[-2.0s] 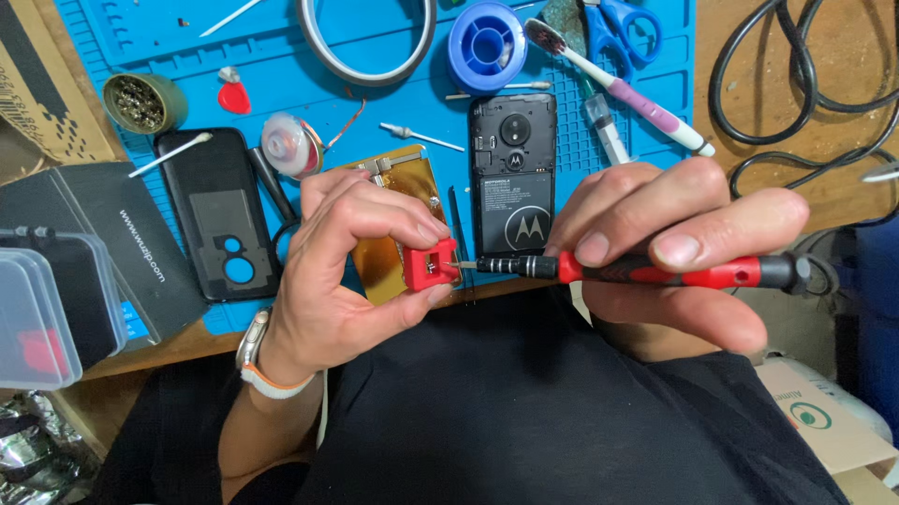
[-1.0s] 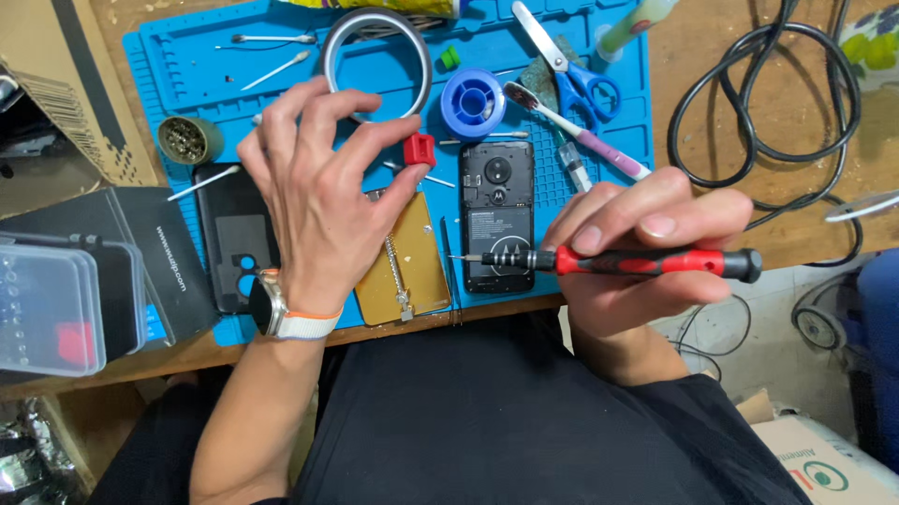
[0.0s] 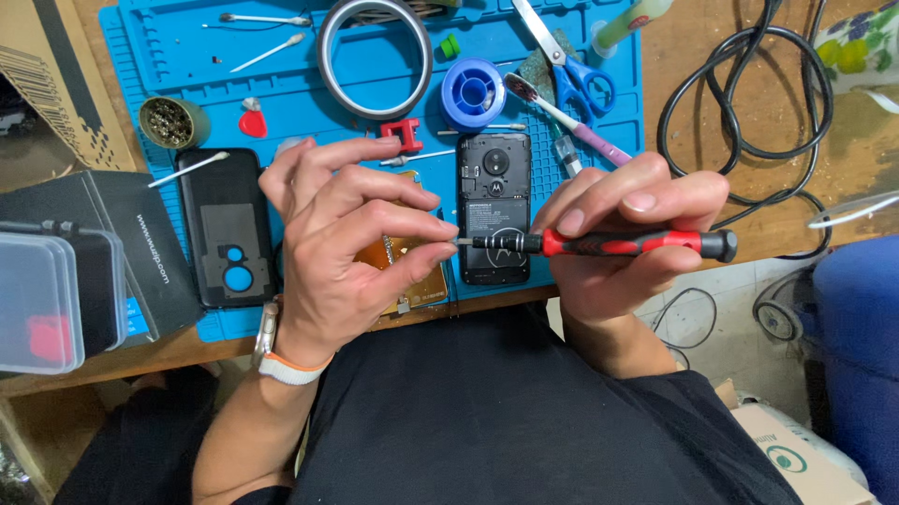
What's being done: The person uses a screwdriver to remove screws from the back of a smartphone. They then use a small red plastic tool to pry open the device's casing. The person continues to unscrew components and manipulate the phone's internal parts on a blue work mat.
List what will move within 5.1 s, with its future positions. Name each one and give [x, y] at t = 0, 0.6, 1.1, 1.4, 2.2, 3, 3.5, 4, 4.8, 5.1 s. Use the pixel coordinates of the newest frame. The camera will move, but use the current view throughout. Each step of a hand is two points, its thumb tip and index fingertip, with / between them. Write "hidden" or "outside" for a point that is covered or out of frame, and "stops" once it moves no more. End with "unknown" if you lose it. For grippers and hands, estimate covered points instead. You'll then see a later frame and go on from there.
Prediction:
red and black precision screwdriver: [601, 244] [622, 268] [536, 260] [548, 269] [553, 272] [537, 247] [544, 221] [693, 93] [627, 149] [619, 149]
left hand: [454, 240]/[446, 233] [377, 242]/[376, 236] [359, 282]/[354, 259] [361, 270]/[364, 252] [364, 270]/[367, 251] [354, 264]/[359, 246] [360, 256]/[336, 212] [443, 234]/[435, 236] [464, 209]/[458, 206] [462, 207]/[461, 198]
right hand: [690, 257]/[634, 208] [725, 317]/[602, 271] [634, 338]/[578, 239] [636, 352]/[580, 261] [654, 358]/[592, 254] [542, 285]/[633, 231] [563, 222]/[630, 197] [727, 90]/[798, 54] [637, 127]/[660, 129] [628, 130]/[649, 128]

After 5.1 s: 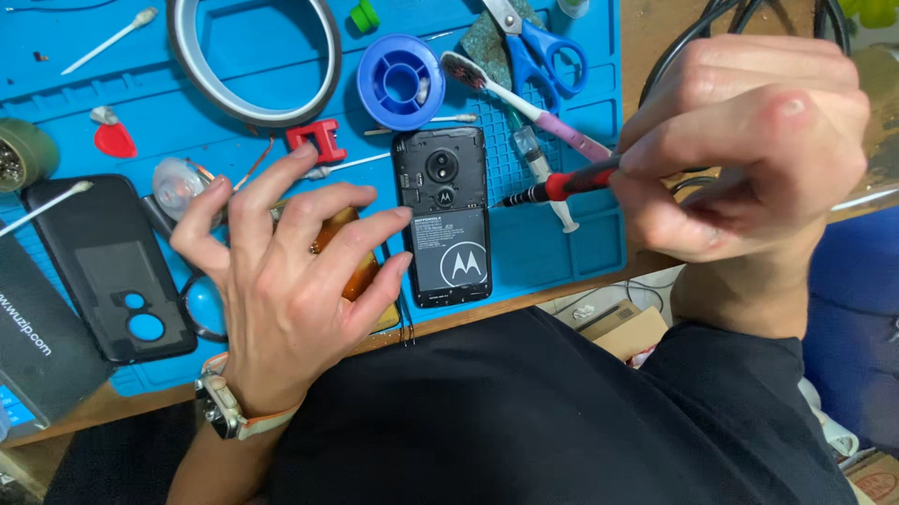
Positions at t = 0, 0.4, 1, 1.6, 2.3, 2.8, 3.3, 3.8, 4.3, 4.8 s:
red and black precision screwdriver: [593, 177] [580, 175] [541, 235] [532, 279] [557, 260] [522, 270] [532, 262] [529, 269] [525, 256] [537, 258]
left hand: [404, 233]/[401, 222] [409, 230]/[408, 223] [404, 239]/[404, 231] [400, 268]/[401, 243] [398, 264]/[397, 242] [398, 282]/[386, 240] [395, 290]/[385, 237] [397, 284]/[384, 234] stops
right hand: [604, 151]/[632, 149] [588, 134]/[606, 159] [560, 237]/[561, 227] [542, 291]/[552, 309] [514, 243]/[642, 288] [518, 282]/[570, 295] [507, 254]/[623, 294] [541, 277]/[602, 298] [527, 259]/[588, 286] [519, 234]/[626, 283]

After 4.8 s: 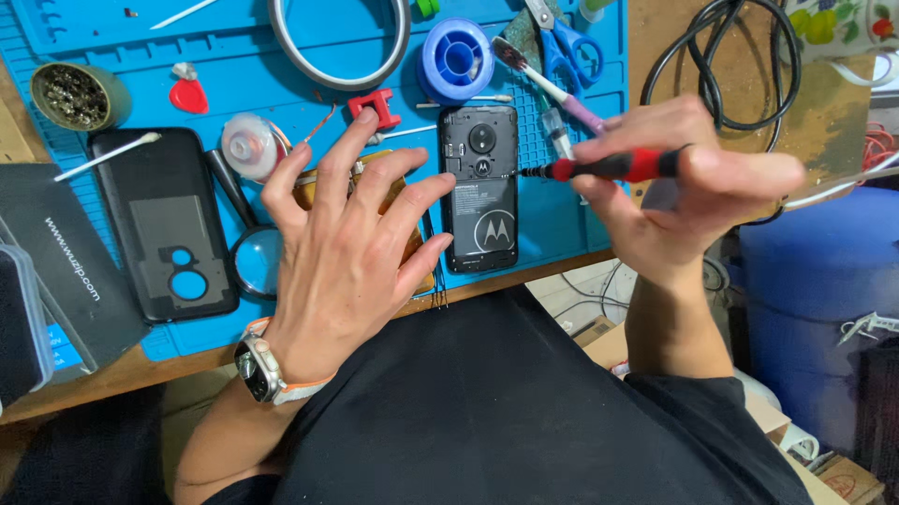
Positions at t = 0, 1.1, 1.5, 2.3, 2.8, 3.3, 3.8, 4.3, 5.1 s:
red and black precision screwdriver: [607, 167] [586, 181] [596, 159] [584, 173] [615, 145] [605, 162] [616, 175] [625, 172] [588, 216]
small red plastic magnetizer block: [374, 109] [374, 109] [374, 109] [374, 109] [374, 109] [379, 110] [398, 118] [383, 125] [417, 204]
left hand: [443, 231]/[444, 184] [442, 234]/[441, 185] [442, 234]/[441, 185] [444, 231]/[441, 185] [404, 261]/[385, 197] [374, 143]/[363, 99] [355, 92]/[391, 83] [371, 105]/[386, 105] [421, 221]/[403, 181]
right hand: [580, 162]/[694, 159] [544, 188]/[603, 168] [562, 172]/[680, 135] [569, 181]/[538, 155] [590, 151]/[708, 110] [607, 178]/[647, 152] [607, 183]/[638, 165] [615, 180]/[645, 161] [615, 238]/[650, 209]

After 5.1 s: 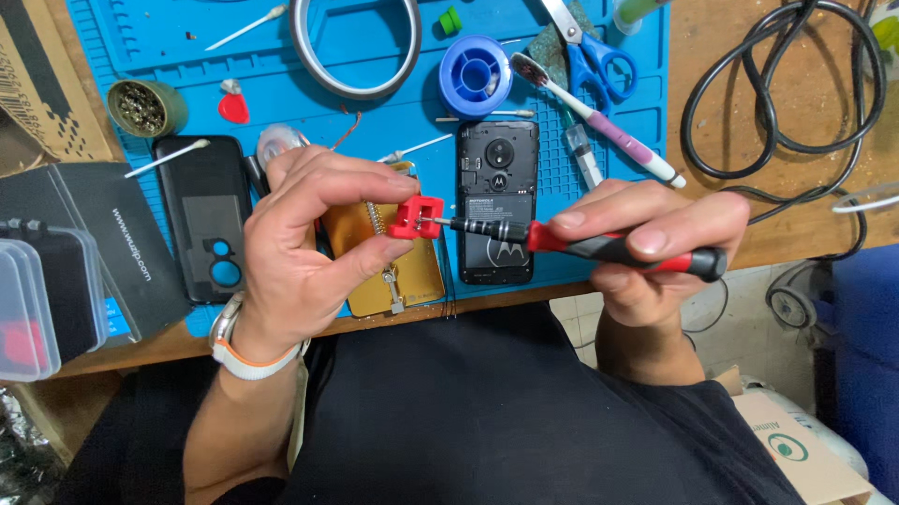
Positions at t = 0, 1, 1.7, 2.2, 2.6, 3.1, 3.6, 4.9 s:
red and black precision screwdriver: [579, 243] [582, 229] [531, 233] [555, 228] [577, 210] [566, 220] [578, 225] [572, 240]
small red plastic magnetizer block: [417, 217] [390, 203] [399, 199] [392, 179] [390, 149] [378, 149] stops
left hand: [415, 235]/[399, 196] [396, 199]/[395, 178] [393, 205]/[384, 150] [388, 182]/[372, 128] [391, 147]/[384, 120] [419, 214]/[414, 194] [416, 211]/[404, 209] [417, 224]/[428, 218]
right hand: [605, 269]/[647, 241] [616, 252]/[647, 228] [547, 266]/[556, 246] [577, 259]/[604, 229] [606, 232]/[635, 206] [602, 241]/[624, 219] [620, 249]/[635, 220] [606, 261]/[624, 233]

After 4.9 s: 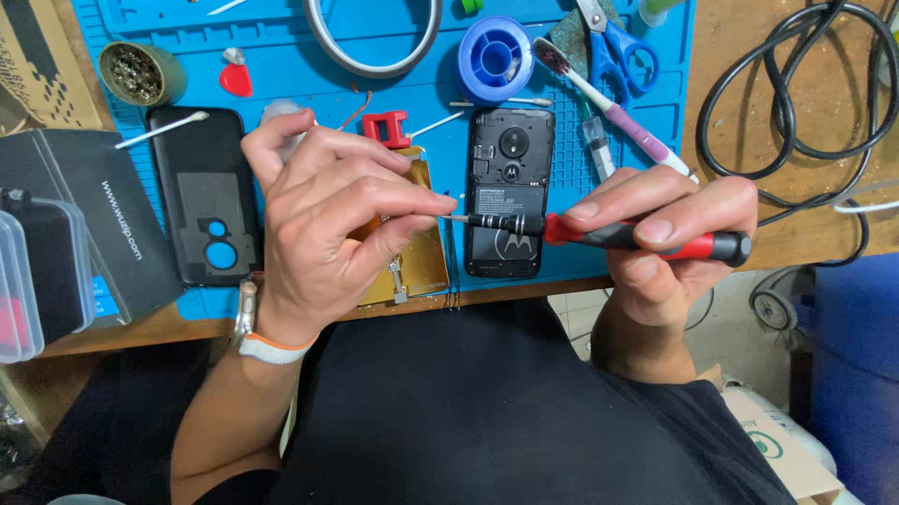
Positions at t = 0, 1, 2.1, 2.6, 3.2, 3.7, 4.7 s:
red and black precision screwdriver: [597, 234] [589, 243] [617, 235] [627, 233] [609, 243] [603, 239] [613, 235]
left hand: [436, 210]/[446, 205] [429, 210]/[442, 207] outside outside outside outside outside
right hand: [633, 258]/[652, 229] [613, 276]/[635, 253] [597, 246]/[616, 232] [595, 231]/[620, 230] [579, 241]/[592, 237] [568, 239]/[590, 237] [577, 236]/[597, 233]

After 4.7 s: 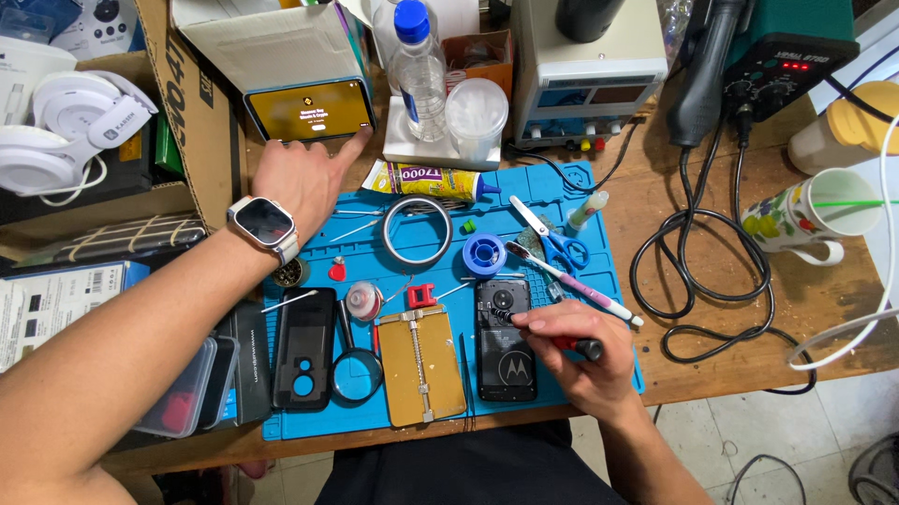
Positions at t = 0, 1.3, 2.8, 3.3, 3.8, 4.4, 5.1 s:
red and black precision screwdriver: [545, 331] [569, 338] [553, 335] [554, 336] [557, 347] [547, 333] [581, 325]
left hand: [328, 176]/[367, 126] [452, 348]/[433, 308] [447, 339]/[424, 323] [447, 339]/[427, 323] [449, 343]/[428, 330] [457, 346]/[447, 342] [434, 347]/[441, 351]
right hand: [526, 335]/[533, 329] [591, 361]/[587, 343] [593, 340]/[585, 325] [593, 339]/[586, 330] [588, 368]/[586, 344] [549, 349]/[555, 323] [575, 342]/[580, 318]

